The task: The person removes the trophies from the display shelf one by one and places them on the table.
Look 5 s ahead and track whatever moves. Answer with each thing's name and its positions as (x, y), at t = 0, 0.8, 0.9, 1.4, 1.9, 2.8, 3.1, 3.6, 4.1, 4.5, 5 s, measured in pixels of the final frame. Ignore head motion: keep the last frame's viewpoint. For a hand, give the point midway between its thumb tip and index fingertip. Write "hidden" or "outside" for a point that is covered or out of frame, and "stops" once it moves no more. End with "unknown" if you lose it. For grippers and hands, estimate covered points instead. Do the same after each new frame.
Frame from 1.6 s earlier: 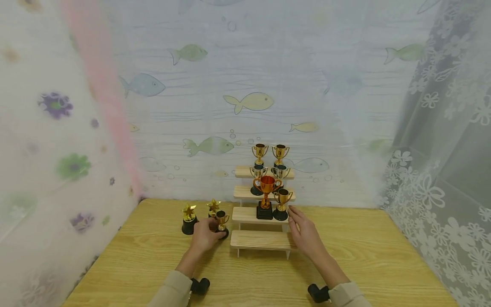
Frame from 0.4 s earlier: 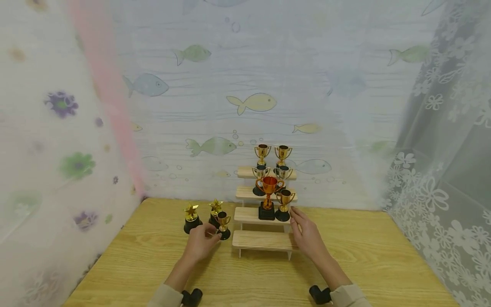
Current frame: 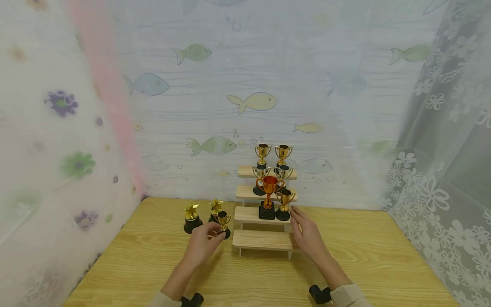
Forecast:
red cup trophy with square base: (268, 198) (268, 198) (268, 198) (268, 198) (268, 198) (268, 197) (268, 197) (268, 197) (266, 198) (263, 199) (258, 201)
left hand: (223, 231) (239, 223) (241, 222) (253, 216) (260, 210) (268, 209) (269, 208) (269, 206) (268, 207) (265, 209) (260, 211)

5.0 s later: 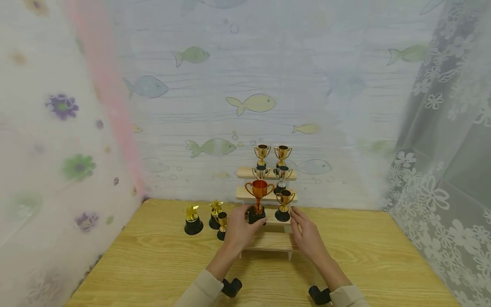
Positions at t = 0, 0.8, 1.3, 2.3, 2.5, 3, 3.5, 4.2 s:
red cup trophy with square base: (258, 201) (250, 205) (243, 209) (218, 214) (213, 215) (206, 216) (204, 218) (204, 221)
left hand: (260, 212) (251, 217) (245, 220) (221, 223) (215, 225) (208, 227) (205, 228) (204, 231)

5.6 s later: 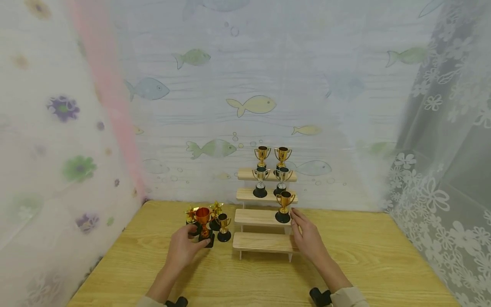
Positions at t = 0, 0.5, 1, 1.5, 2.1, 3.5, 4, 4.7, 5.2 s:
left hand: (201, 234) (212, 235) (224, 232) (242, 228) (259, 221) (278, 212) stops

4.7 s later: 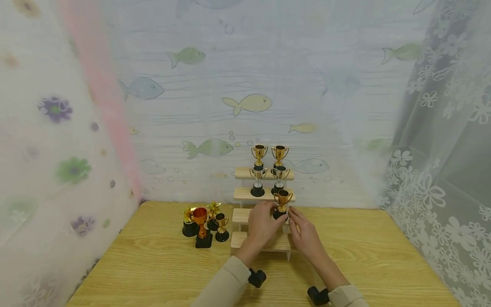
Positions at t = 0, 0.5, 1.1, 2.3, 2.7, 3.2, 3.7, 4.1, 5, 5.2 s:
bronze-gold cup trophy: (282, 205) (281, 205) (275, 205) (266, 208) (261, 209) (253, 212) (249, 215) (244, 217) (230, 225) (226, 229)
left hand: (280, 210) (280, 211) (276, 213) (267, 214) (263, 215) (254, 218) (250, 221) (245, 223) (231, 232) (227, 235)

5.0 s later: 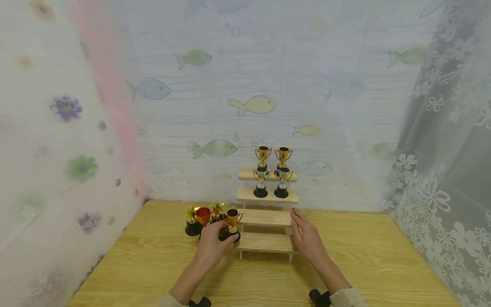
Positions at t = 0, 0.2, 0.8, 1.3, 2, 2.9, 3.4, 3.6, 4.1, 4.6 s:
bronze-gold cup trophy: (232, 225) (229, 229) (216, 234) (199, 236) (188, 239) stops
left hand: (234, 232) (230, 235) (217, 241) (199, 243) (189, 244) (186, 247) (192, 247) (202, 243) (222, 227) (237, 211)

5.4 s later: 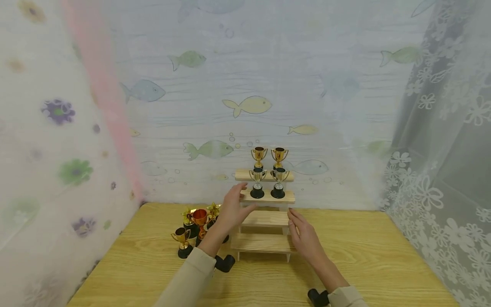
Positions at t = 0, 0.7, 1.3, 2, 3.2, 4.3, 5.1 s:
silver cup trophy: (257, 183) (257, 183) (257, 183) (257, 185) (258, 195) (266, 216) (275, 232)
left hand: (252, 192) (257, 187) (258, 186) (259, 191) (260, 202) (268, 222) (277, 238)

